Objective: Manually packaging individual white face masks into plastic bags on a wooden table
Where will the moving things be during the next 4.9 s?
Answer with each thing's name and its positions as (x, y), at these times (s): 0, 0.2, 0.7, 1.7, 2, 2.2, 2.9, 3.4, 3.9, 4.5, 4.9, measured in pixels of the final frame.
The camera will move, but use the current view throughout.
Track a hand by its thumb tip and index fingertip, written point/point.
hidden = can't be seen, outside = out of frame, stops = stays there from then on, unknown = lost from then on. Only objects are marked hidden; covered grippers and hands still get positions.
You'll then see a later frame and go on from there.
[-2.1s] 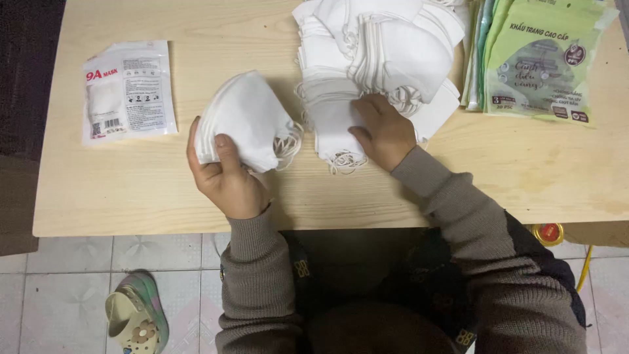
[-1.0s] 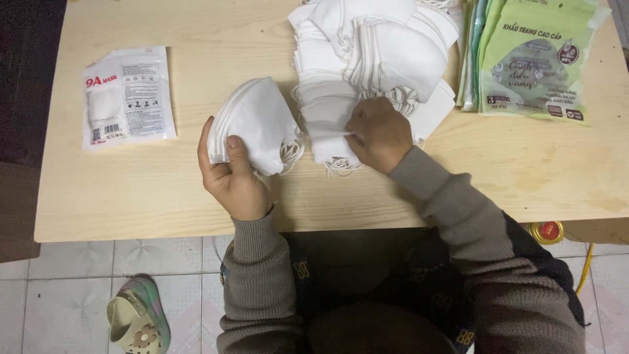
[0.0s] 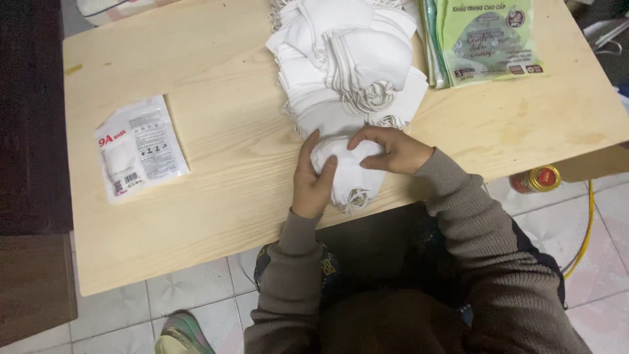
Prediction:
stack of white face masks: (347, 169) (345, 169) (383, 189) (378, 175) (378, 178) (385, 180) (369, 157) (388, 166) (374, 152) (345, 154) (339, 157)
left hand: (333, 157)/(316, 131) (322, 156)/(291, 128) (339, 183)/(350, 168) (354, 185)/(340, 153) (356, 186)/(345, 154) (324, 183)/(323, 159) (358, 164)/(359, 143) (386, 176)/(388, 156) (381, 176)/(350, 130) (306, 131)/(318, 129) (302, 131)/(315, 131)
right hand: (362, 161)/(350, 144) (380, 152)/(361, 135) (383, 190)/(375, 170) (368, 180)/(369, 149) (370, 182)/(366, 156) (385, 172)/(383, 152) (397, 144)/(390, 107) (389, 179)/(382, 154) (384, 165)/(380, 142) (354, 178)/(351, 151) (363, 158)/(351, 138)

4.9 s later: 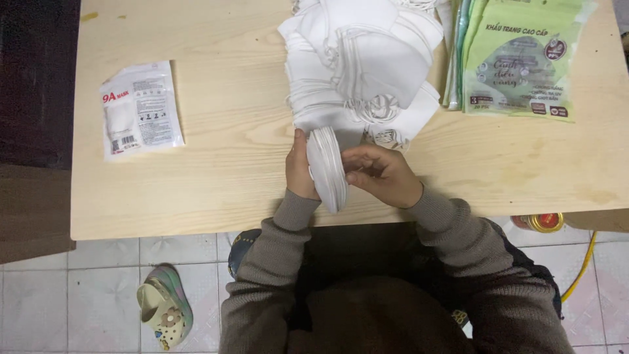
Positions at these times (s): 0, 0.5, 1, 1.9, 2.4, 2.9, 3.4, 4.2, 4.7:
left hand: (294, 135)/(310, 135) (295, 135)/(310, 136) (296, 137)/(312, 137) (299, 136)/(316, 139) (300, 137)/(317, 140) (302, 135)/(320, 138) stops
right hand: (348, 177)/(341, 154) (353, 165)/(347, 140) (353, 173)/(349, 148) (354, 169)/(344, 154) (357, 166)/(350, 144) (351, 177)/(349, 154) (345, 183)/(345, 158) (349, 174)/(347, 159) (349, 173)/(347, 157)

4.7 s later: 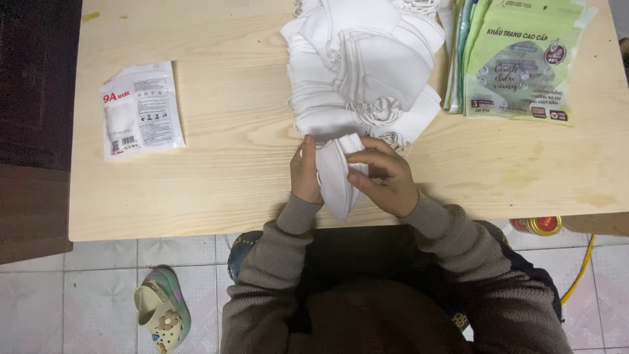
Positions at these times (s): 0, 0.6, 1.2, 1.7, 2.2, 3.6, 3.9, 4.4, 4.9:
stack of white face masks: (339, 174) (338, 173) (340, 173) (331, 186) (308, 182) (286, 250) (367, 249) (428, 181) (409, 198)
green plastic mask bag: (521, 63) (521, 63) (521, 63) (521, 63) (524, 62) (310, 193) (301, 204) (305, 203) (280, 199)
left hand: (307, 138)/(323, 140) (306, 135)/(324, 136) (311, 137)/(321, 145) (323, 174)/(311, 152) (287, 177)/(289, 158) (274, 243)/(258, 225) (359, 233)/(348, 214) (368, 196)/(333, 163) (312, 200)/(295, 171)
right hand: (351, 175)/(349, 159) (345, 187)/(347, 158) (349, 175)/(360, 131) (460, 137)/(463, 124) (510, 114)/(507, 106) (343, 213)/(317, 196) (377, 243)/(366, 227) (437, 180)/(446, 166) (414, 193)/(419, 177)

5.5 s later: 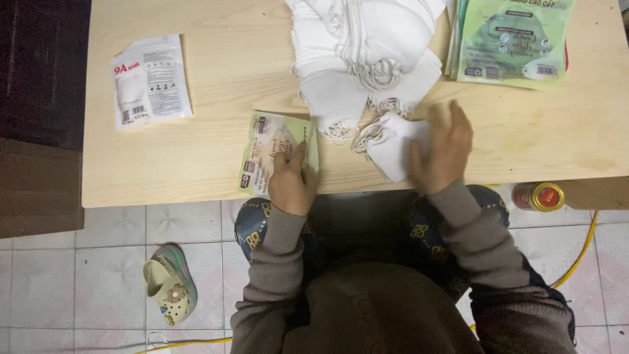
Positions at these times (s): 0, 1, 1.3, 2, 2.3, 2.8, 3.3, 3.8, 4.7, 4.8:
stack of white face masks: (395, 146) (392, 145) (392, 145) (391, 147) (385, 153) (337, 159) (317, 166) (298, 164) (300, 160) (301, 159)
green plastic mask bag: (279, 155) (271, 154) (276, 142) (283, 149) (285, 151) (290, 155) (305, 156) (305, 161) stops
left hand: (306, 172)/(304, 144) (287, 182)/(291, 163) (281, 170)/(287, 154) (294, 167)/(299, 148) (296, 165)/(301, 146) (306, 152)/(306, 138) (333, 164)/(334, 148) (339, 166)/(339, 150) (340, 215)/(338, 180) (338, 211)/(338, 181)
right hand: (412, 133)/(433, 102) (283, 183)/(297, 184) (282, 180)/(282, 176) (384, 126)/(386, 111) (394, 142)/(393, 126) (346, 172)/(355, 165) (329, 175)/(331, 155) (339, 179)/(334, 172) (340, 167)/(331, 163) (343, 163)/(334, 157)

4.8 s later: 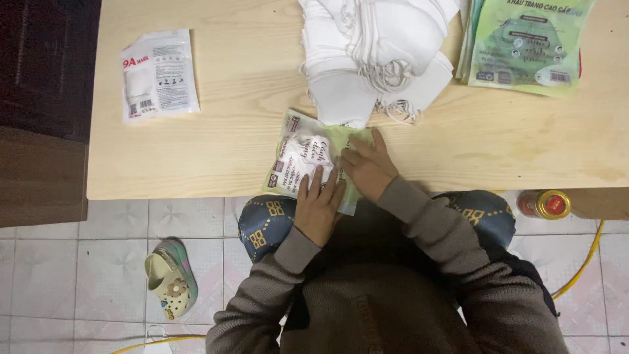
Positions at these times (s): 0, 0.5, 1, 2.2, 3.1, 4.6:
stack of white face masks: (309, 157) (305, 155) (322, 176) (220, 64) stops
green plastic mask bag: (316, 161) (316, 154) (311, 152) (223, 50) stops
white face mask: hidden hidden hidden (403, 106) (403, 106) (351, 120)
left hand: (343, 211)/(345, 181) (319, 194)/(327, 176) (274, 143)/(283, 135) (267, 81)/(247, 70) (327, 98)/(316, 76) (321, 98)/(331, 101)
right hand: (350, 162)/(341, 157) (378, 141)/(374, 126) (350, 181)/(347, 132) (318, 99)/(321, 76) (401, 55)/(436, 11) (396, 39)/outside

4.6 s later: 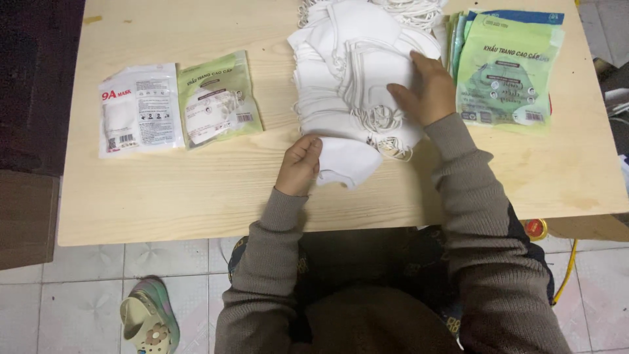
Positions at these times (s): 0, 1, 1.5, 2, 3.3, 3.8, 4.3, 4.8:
white face mask: (346, 160) (339, 157) (344, 163) (348, 163) (349, 167) (275, 144) (263, 141) (272, 146)
white face mask: (388, 77) (391, 104) (359, 158) (356, 160) hidden hidden hidden hidden
white face mask: hidden hidden hidden hidden hidden (329, 141) (326, 139) (341, 169)
left hand: (318, 141)/(327, 143) (314, 140)/(319, 136) (314, 146)/(321, 144) (319, 143)/(328, 145) (327, 146)/(333, 142) (237, 140)/(239, 131) (227, 141)/(227, 133) (241, 140)/(241, 128)
right hand: (389, 85)/(413, 50) (401, 87)/(411, 78) (368, 141)/(373, 134) (366, 143)/(370, 137) (359, 144)/(361, 138) (334, 137)/(330, 110) (334, 137)/(332, 115) (347, 163)/(348, 158)

